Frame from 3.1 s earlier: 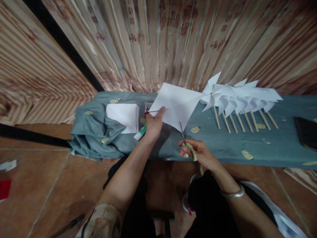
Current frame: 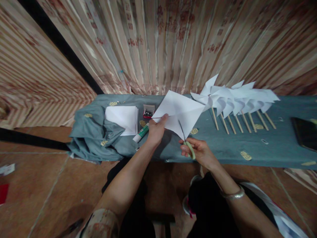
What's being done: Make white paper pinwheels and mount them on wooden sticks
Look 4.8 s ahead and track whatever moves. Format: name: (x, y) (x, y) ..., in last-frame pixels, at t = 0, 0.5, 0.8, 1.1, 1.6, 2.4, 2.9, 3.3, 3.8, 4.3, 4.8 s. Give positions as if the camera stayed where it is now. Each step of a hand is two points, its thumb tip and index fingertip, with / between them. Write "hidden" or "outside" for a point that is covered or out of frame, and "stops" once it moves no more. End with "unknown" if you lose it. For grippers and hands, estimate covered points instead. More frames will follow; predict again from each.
white paper square with diagonal slits: (178, 114) (178, 114) (179, 115) (179, 115) (179, 115) (180, 116) (179, 116) (179, 115) (169, 111) (185, 131) (189, 137)
scissors with light green handles: (185, 140) (187, 140) (188, 141) (188, 141) (188, 141) (189, 141) (188, 141) (188, 140) (197, 143) (218, 123) (212, 126)
left hand: (170, 114)/(168, 114) (169, 114)/(167, 113) (171, 115)/(168, 114) (172, 115)/(169, 115) (171, 115)/(168, 115) (172, 117)/(170, 117) (172, 116)/(169, 116) (171, 116)/(168, 115) (161, 111)/(158, 111) (177, 128)/(173, 125) (182, 130)/(178, 130)
right hand: (180, 146)/(178, 146) (182, 146)/(179, 145) (183, 146)/(181, 145) (184, 146)/(183, 146) (182, 146)/(183, 146) (184, 146)/(185, 148) (183, 145)/(185, 148) (182, 145)/(182, 147) (196, 150)/(190, 150) (208, 127)/(208, 125) (200, 137)/(201, 132)

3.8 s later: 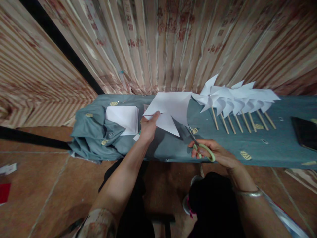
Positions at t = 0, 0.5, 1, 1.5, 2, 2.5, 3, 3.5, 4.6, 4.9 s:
white paper square with diagonal slits: (169, 111) (185, 131) (189, 136) (197, 114) (187, 116) (171, 104) (174, 106) (174, 106) (171, 106) (175, 108)
scissors with light green handles: (197, 142) (218, 123) (211, 125) (224, 119) (210, 119) (191, 136) (185, 139) stops
left hand: (161, 111)/(158, 111) (177, 128)/(173, 125) (182, 130)/(178, 130) (189, 126)/(185, 127) (178, 119)/(174, 116) (162, 108)/(159, 106) (165, 109)/(163, 108) (166, 110)/(163, 109) (164, 109)/(161, 108) (167, 111)/(165, 110)
right hand: (195, 149)/(190, 149) (208, 127)/(208, 124) (200, 137)/(201, 132) (207, 120)/(211, 120) (196, 121)/(198, 122) (189, 143)/(182, 140) (183, 145)/(179, 145) (182, 146)/(179, 146) (179, 148)/(179, 145) (180, 146)/(179, 144)

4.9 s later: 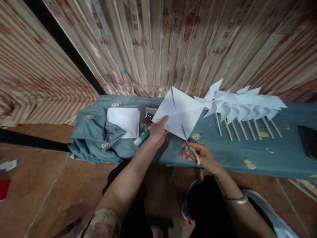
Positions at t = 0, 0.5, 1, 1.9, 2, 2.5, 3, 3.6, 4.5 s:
white paper square with diagonal slits: (178, 113) (178, 113) (181, 115) (183, 117) (183, 117) (182, 117) (182, 117) (181, 117) (177, 123)
scissors with light green handles: (188, 144) (187, 144) (189, 143) (189, 143) (189, 143) (189, 143) (189, 143) (188, 143) (225, 139)
left hand: (170, 116)/(168, 114) (169, 116)/(167, 114) (172, 118)/(171, 117) (173, 120)/(171, 116) (173, 119)/(171, 116) (173, 119)/(171, 116) (172, 119)/(171, 117) (172, 119)/(171, 117) (168, 123)/(166, 121)
right hand: (183, 153)/(182, 150) (182, 152)/(181, 150) (184, 151)/(182, 149) (182, 150)/(183, 145) (182, 151)/(183, 145) (182, 148)/(183, 146) (181, 149)/(183, 147) (182, 148)/(182, 149) (216, 145)/(211, 141)

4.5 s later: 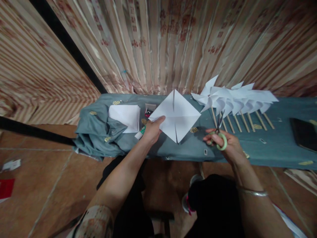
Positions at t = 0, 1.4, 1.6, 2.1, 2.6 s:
white paper square with diagonal slits: (175, 116) (192, 135) (192, 135) stops
scissors with light green handles: (218, 130) (221, 130) (222, 130) (224, 129) (225, 129)
left hand: (166, 117)/(165, 115) (184, 135)/(179, 129) (183, 133)/(179, 130) (179, 131)/(175, 131) (177, 132)/(173, 132)

